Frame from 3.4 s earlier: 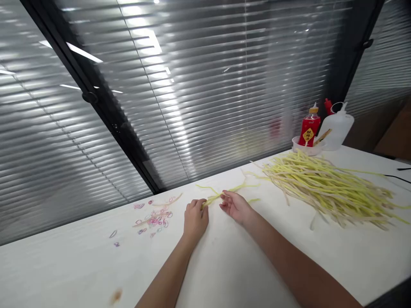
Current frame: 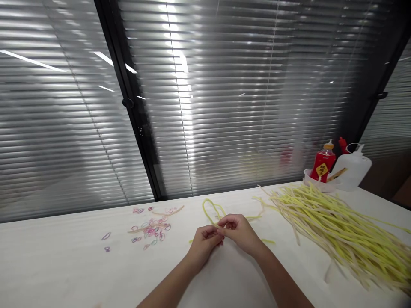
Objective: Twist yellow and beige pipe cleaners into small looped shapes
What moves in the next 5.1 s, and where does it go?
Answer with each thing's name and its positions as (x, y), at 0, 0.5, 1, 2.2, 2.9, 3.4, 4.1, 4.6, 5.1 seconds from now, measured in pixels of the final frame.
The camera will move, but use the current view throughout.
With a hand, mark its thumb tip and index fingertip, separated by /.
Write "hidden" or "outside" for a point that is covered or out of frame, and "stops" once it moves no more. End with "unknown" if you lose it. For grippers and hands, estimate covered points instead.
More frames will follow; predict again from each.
yellow pipe cleaner: (208, 205) (213, 206) (217, 205) (232, 206) (224, 202) (223, 205) (224, 207) (226, 208) (220, 211)
left hand: (225, 235)/(226, 237) (222, 230)/(224, 227) (223, 229)/(225, 226) (224, 230)/(229, 230) (223, 230)/(224, 242) (223, 231)/(223, 242) (224, 232)/(225, 241) (225, 234)/(225, 241) (228, 237)/(229, 242)
right hand: (218, 231)/(217, 227) (221, 228)/(220, 228) (221, 230)/(220, 227) (222, 228)/(222, 223) (222, 226)/(221, 220) (219, 224)/(225, 207) (220, 219)/(221, 217) (223, 215)/(223, 220) (220, 219)/(221, 227)

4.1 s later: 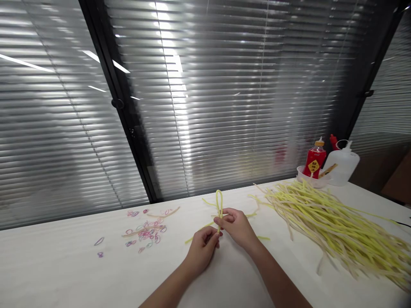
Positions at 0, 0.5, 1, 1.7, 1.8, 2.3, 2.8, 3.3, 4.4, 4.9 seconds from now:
yellow pipe cleaner: (220, 207) (221, 208) (216, 211) (216, 212) (219, 213) (222, 215) (227, 218) (229, 221) stops
left hand: (220, 232)/(221, 240) (221, 233)/(221, 241) (224, 236)/(225, 241) (221, 234)/(222, 252) (222, 234)/(222, 254) (223, 235)/(222, 254) (225, 237)/(228, 250) stops
right hand: (215, 219)/(217, 217) (219, 215)/(219, 220) (216, 219)/(217, 227) (213, 220)/(214, 216) (214, 218)/(215, 214) (219, 211)/(217, 217) (223, 208)/(224, 214) (225, 203)/(226, 212) (236, 200)/(231, 207) (238, 197)/(232, 206)

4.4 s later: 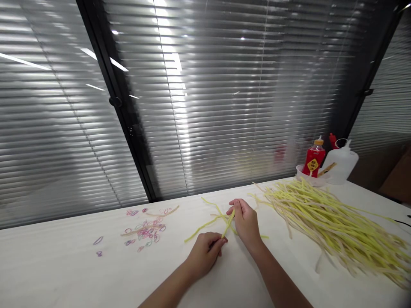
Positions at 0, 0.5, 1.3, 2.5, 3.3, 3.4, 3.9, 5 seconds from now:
yellow pipe cleaner: (229, 222) (229, 221) (223, 211) (226, 209) (227, 206) (228, 207) (227, 209) (227, 211)
left hand: (225, 237)/(228, 249) (226, 238)/(226, 251) (220, 229)/(223, 243) (218, 228)/(223, 234) (218, 226)/(224, 230) (218, 227)/(223, 230) (217, 225)/(221, 227) (213, 225)/(215, 223)
right hand: (235, 198)/(230, 205) (237, 196)/(231, 205) (218, 213)/(219, 217) (221, 211)/(221, 205) (225, 206)/(224, 204) (226, 207)/(225, 205) (227, 209)/(228, 205) (224, 212)/(227, 208)

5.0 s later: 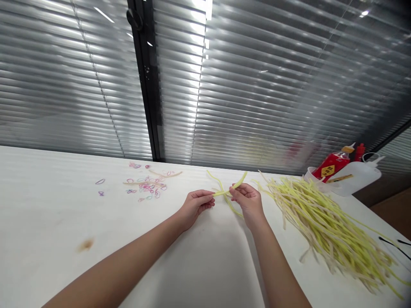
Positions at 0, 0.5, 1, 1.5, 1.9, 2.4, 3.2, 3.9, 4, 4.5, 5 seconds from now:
yellow pipe cleaner: (232, 188) (232, 189) (219, 195) (218, 198) (218, 199) (216, 195) (214, 193) (215, 186) (210, 187) (208, 190) (207, 189)
left hand: (214, 197)/(215, 195) (215, 197)/(216, 196) (212, 193)/(212, 192) (214, 194)/(214, 193) (215, 195)/(214, 196) (210, 190)/(209, 191) (208, 189)/(207, 189) (215, 198)/(217, 191) (215, 196)/(217, 194) (214, 196)/(215, 194) (213, 195)/(212, 196)
right hand: (230, 189)/(232, 186) (232, 186)/(232, 183) (226, 197)/(220, 194) (227, 200)/(219, 202) (227, 201)/(221, 205) (225, 200)/(219, 194) (224, 198)/(217, 197) (221, 191)/(220, 187) (217, 194)/(215, 189) (217, 197)/(210, 194) (216, 199)/(209, 199)

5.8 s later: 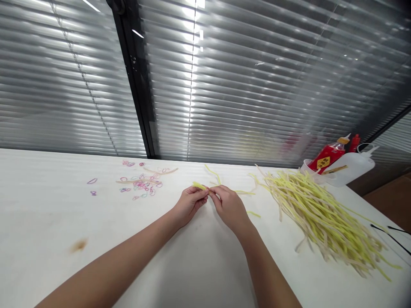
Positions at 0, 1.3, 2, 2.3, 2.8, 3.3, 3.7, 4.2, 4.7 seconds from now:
yellow pipe cleaner: (202, 187) (201, 187) (201, 187) (203, 190) (201, 189) (202, 188) (203, 187) (202, 194) (205, 206)
yellow pipe cleaner: (219, 182) (219, 182) (219, 182) (219, 182) (219, 182) (219, 182) (225, 190) stops
left hand: (208, 191)/(208, 189) (208, 190)/(208, 189) (209, 191)/(209, 190) (211, 194)/(209, 192) (211, 193)/(210, 190) (210, 192)/(210, 190) (208, 188)/(209, 191) (203, 183)/(213, 187) (203, 185)/(218, 193)
right hand: (213, 193)/(207, 191) (212, 192)/(207, 195) (212, 190)/(211, 194) (212, 192)/(213, 196) (213, 189)/(212, 194) (212, 190)/(211, 194) (225, 191)/(226, 185) (226, 195)/(226, 194) (228, 195)/(226, 197)

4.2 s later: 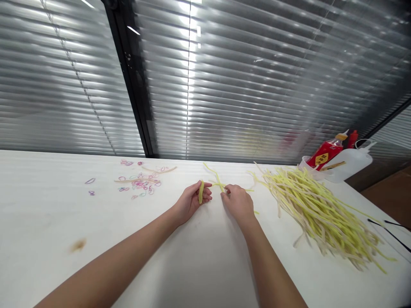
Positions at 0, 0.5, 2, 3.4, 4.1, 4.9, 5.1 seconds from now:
yellow pipe cleaner: (201, 192) (204, 204) (211, 219) stops
yellow pipe cleaner: (224, 190) (224, 190) (233, 175) (238, 181) (241, 180) (236, 178) (241, 186)
left hand: (201, 181)/(211, 185) (202, 183)/(217, 191) (204, 182)/(208, 183) (202, 181)/(205, 183) (207, 185)/(209, 186) (207, 186)/(209, 187) (211, 191)/(213, 191)
right hand: (225, 193)/(225, 192) (227, 192)/(225, 195) (230, 179)/(227, 176) (245, 173)/(250, 169) (254, 168)/(251, 168) (259, 175)/(259, 174) (262, 172)/(260, 172)

